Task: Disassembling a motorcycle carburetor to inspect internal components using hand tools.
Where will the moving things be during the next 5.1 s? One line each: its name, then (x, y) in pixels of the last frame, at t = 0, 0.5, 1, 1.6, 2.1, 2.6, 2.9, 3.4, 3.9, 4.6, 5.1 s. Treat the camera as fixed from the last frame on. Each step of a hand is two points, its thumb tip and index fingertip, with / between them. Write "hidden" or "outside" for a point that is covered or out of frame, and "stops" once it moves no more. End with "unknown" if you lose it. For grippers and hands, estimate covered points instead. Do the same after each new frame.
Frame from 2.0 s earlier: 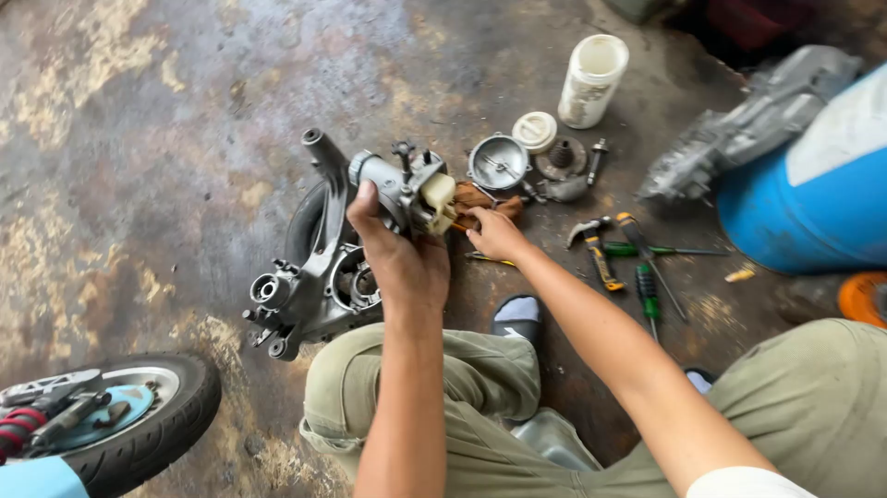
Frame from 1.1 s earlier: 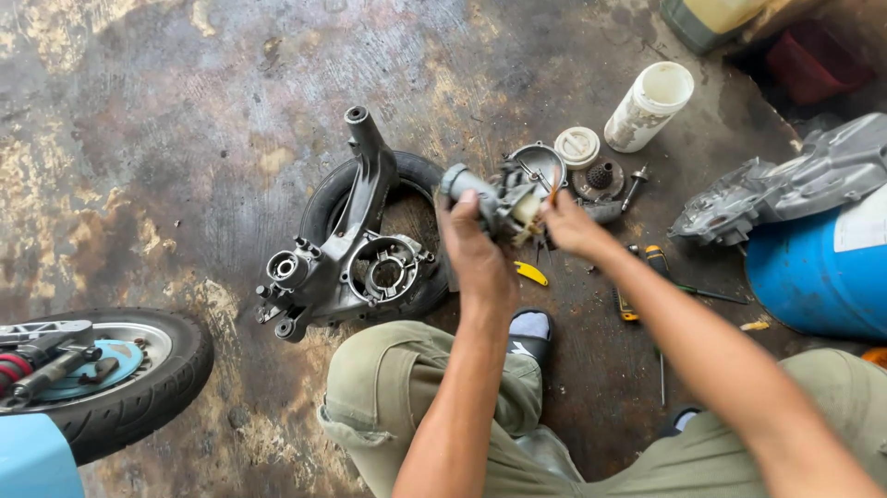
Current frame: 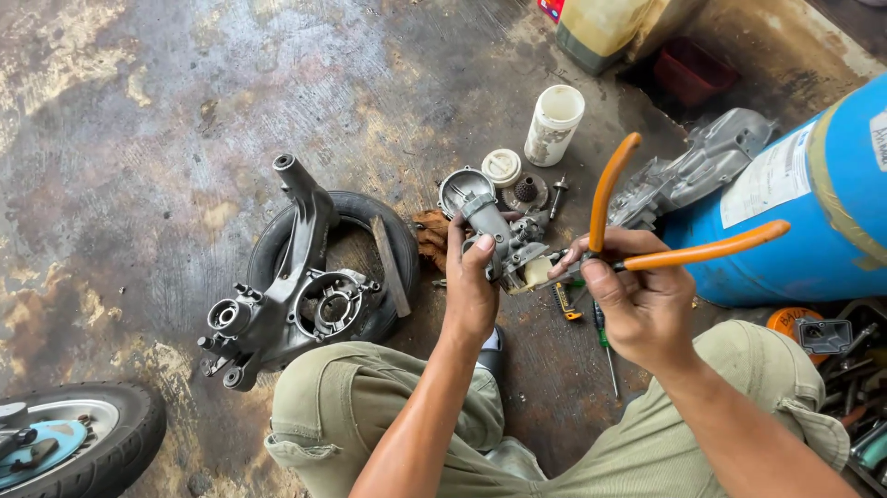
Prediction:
grey metal carburetor body: (507, 246) (517, 248) (519, 247) (502, 227) (488, 223) (496, 230) (502, 232) (509, 240) (515, 240) (515, 240) (524, 240)
orange-handled pliers: (613, 252) (593, 255) (590, 257) (685, 234) (616, 269) (595, 272) (598, 283) (594, 306) (589, 305) (588, 311) (600, 313)
cream plastic carburetor float: (536, 271) hidden hidden (546, 245) (530, 204) (531, 212) (533, 218) (534, 232) (535, 234) (531, 234) (540, 234)
left hand: (489, 237)/(477, 199) (500, 242)/(493, 203) (506, 240)/(497, 203) (494, 225)/(472, 198) (485, 219)/(441, 210) (494, 232)/(457, 204) (472, 231)/(521, 193) (460, 233)/(539, 190) (464, 241)/(536, 198) (464, 239)/(532, 202) (474, 237)/(543, 203)
right hand: (589, 268)/(589, 250) (574, 275)/(578, 259) (575, 275)/(581, 258) (653, 230)/(656, 216) (571, 253)/(576, 247) (544, 254)/(554, 249) (548, 261)/(558, 259) (541, 267)/(551, 268) (544, 270)/(553, 271) (542, 275)/(550, 277) (555, 277)/(565, 282)

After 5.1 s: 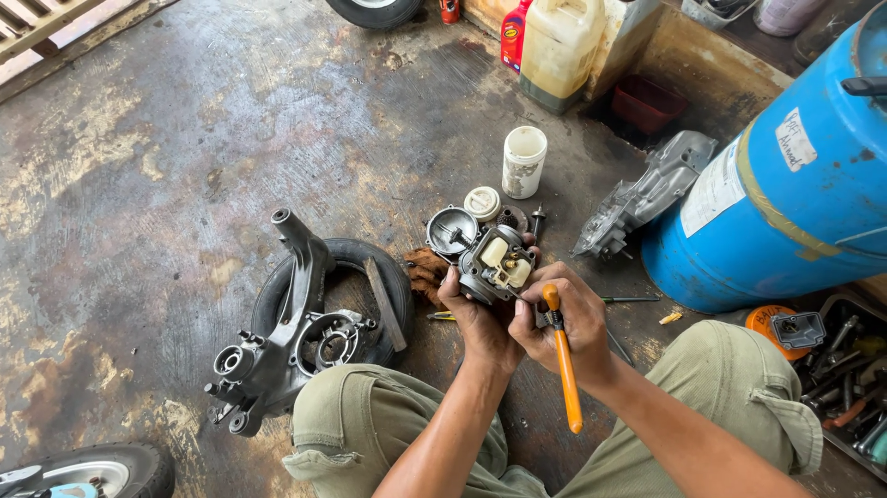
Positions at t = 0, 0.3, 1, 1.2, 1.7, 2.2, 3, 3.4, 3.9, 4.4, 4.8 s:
grey metal carburetor body: (491, 268) (528, 255) (677, 266) (687, 280) (717, 307) (739, 321) (751, 311) (726, 293) (670, 279) (698, 312) (739, 325)
orange-handled pliers: (559, 324) (599, 320) outside outside (794, 345) outside (860, 358) outside (664, 382) (718, 374) (718, 374)
cream plastic carburetor float: (504, 261) (541, 249) (694, 264) (702, 279) (732, 310) (752, 330) (771, 321) (738, 297) (677, 279) (708, 317) (749, 332)
left hand: (445, 269)/(504, 234) (482, 252)/(542, 222) (643, 243)/(695, 240) (656, 255)/(699, 263) (697, 273)/(727, 296) (727, 276)/(759, 313) (741, 260)/(782, 299) (709, 240)/(742, 275) (657, 235)/(670, 260) (698, 265)/(709, 296) (733, 276)/(761, 316)
right hand: (516, 296)/(524, 299) (561, 289)/(568, 295) (854, 349)/(863, 337) (849, 354)/(854, 351) (779, 340)/(785, 343) (875, 362)/(873, 371) (786, 349)/(843, 356) (819, 344)/(866, 345) (668, 402)/(677, 382) (802, 362)/(789, 344) (783, 367)/(816, 297)

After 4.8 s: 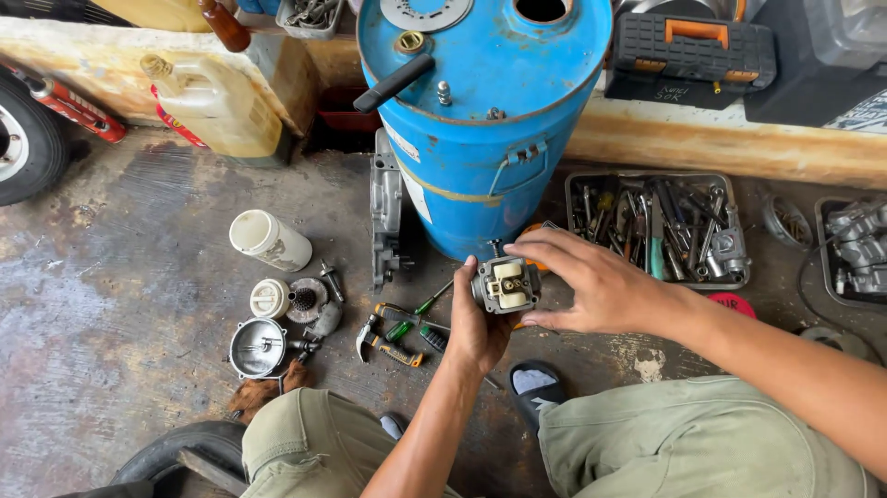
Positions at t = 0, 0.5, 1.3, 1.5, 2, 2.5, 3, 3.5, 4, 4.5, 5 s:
grey metal carburetor body: (500, 285) (505, 285) (518, 292) (520, 295) (523, 298) (524, 299) (527, 299) (529, 298) (532, 300) stops
cream plastic carburetor float: (510, 285) (518, 284) (545, 257) (544, 257) (540, 259) (541, 262) (543, 262) (545, 259) (545, 259) (551, 263) (555, 264)
left hand: (467, 251)/(512, 262) (474, 253)/(505, 255) (510, 272)/(509, 255) (521, 270)/(521, 256) (523, 270)/(521, 259) (527, 265)/(528, 260) (526, 270)/(526, 267) (526, 270)/(527, 268) (528, 271)/(529, 270) (532, 274)/(536, 267) (538, 273)/(540, 266)
right hand: (530, 318)/(512, 247) (528, 311)/(513, 264) (556, 286)/(541, 236) (556, 283)/(541, 237) (554, 283)/(536, 241) (555, 283)/(535, 243) (560, 282)/(533, 247) (562, 284)/(532, 266) (561, 286)/(531, 271) (571, 282)/(540, 258) (573, 280)/(543, 251)

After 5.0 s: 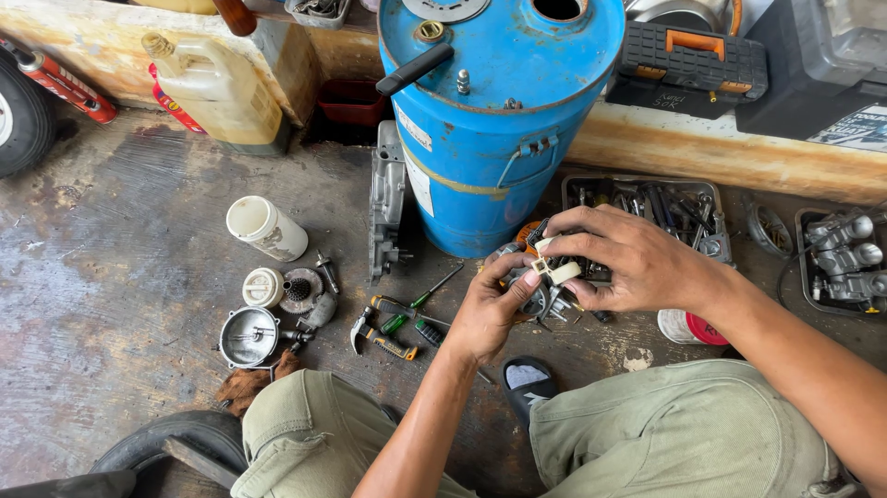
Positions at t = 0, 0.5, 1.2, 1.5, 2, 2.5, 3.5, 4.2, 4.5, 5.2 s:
cream plastic carburetor float: (556, 261) (557, 265) (561, 271) (563, 273) (562, 272) (563, 272) (564, 275) (565, 276) (564, 276) (579, 242)
right hand: (572, 278)/(545, 248) (577, 283)/(548, 254) (572, 294)/(552, 278) (571, 294)/(553, 279) (576, 291)/(552, 274) (572, 291)/(550, 279) (573, 296)/(553, 281) (575, 298)/(553, 278) (576, 295)/(549, 276) (583, 273)/(547, 248)

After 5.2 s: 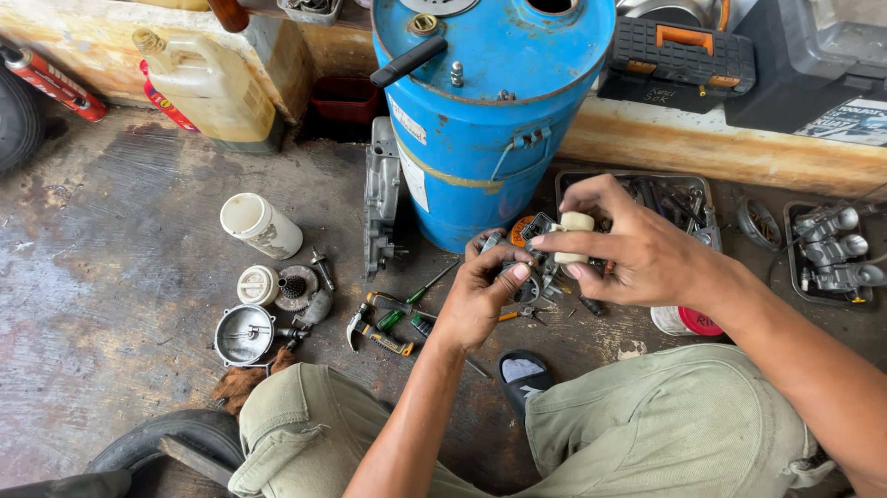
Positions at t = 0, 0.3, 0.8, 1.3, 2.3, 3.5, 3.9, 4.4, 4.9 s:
grey metal carburetor body: (525, 279) (525, 285) (486, 273) (487, 277) (486, 271) (505, 252) (484, 257) (511, 240) (504, 259)
cream plastic carburetor float: (572, 237) (558, 229) (579, 204) (555, 214) (537, 236) hidden (565, 230) hidden hidden
left hand: (526, 272)/(531, 265) (528, 267)/(530, 258) (482, 255)/(479, 258) (483, 260)/(479, 262) (483, 249)/(459, 244) (460, 239)/(428, 203) (467, 241)/(449, 220) (550, 274)/(512, 188) (526, 264)/(510, 243)
right hand: (577, 268)/(540, 243) (551, 269)/(531, 259) (569, 226)/(565, 222) (548, 234)/(543, 226) (529, 251)/(539, 218) (507, 300)/(515, 227) (499, 315)/(513, 256) (529, 215)/(527, 198) (528, 222)/(527, 246)

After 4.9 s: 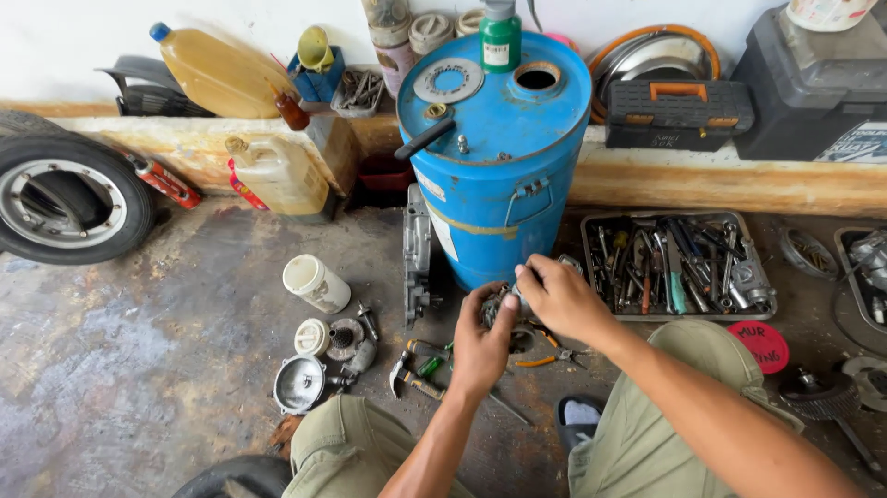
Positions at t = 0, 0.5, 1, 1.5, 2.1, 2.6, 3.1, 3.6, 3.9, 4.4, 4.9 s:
grey metal carburetor body: (504, 304) (509, 309) (511, 298) (510, 299) (501, 311) (484, 300) (487, 301) (486, 302) stops
left hand: (521, 307)/(509, 290) (492, 297)/(499, 280) (479, 298)/(482, 268) (527, 325)/(486, 269) (487, 303)/(490, 282) (457, 282)/(470, 271) (460, 286)/(470, 282) (457, 286)/(465, 280) (467, 295)/(466, 280) (465, 297)/(462, 283) (465, 299)/(461, 287)
right hand: (523, 270)/(526, 292) (527, 271)/(532, 291) (538, 254)/(528, 281) (537, 255)/(528, 284) (529, 272)/(531, 296) (513, 276)/(517, 265) (530, 275)/(541, 305) (526, 277)/(534, 295) (523, 281)/(538, 308) (521, 285)/(534, 312) (521, 297)/(522, 298)

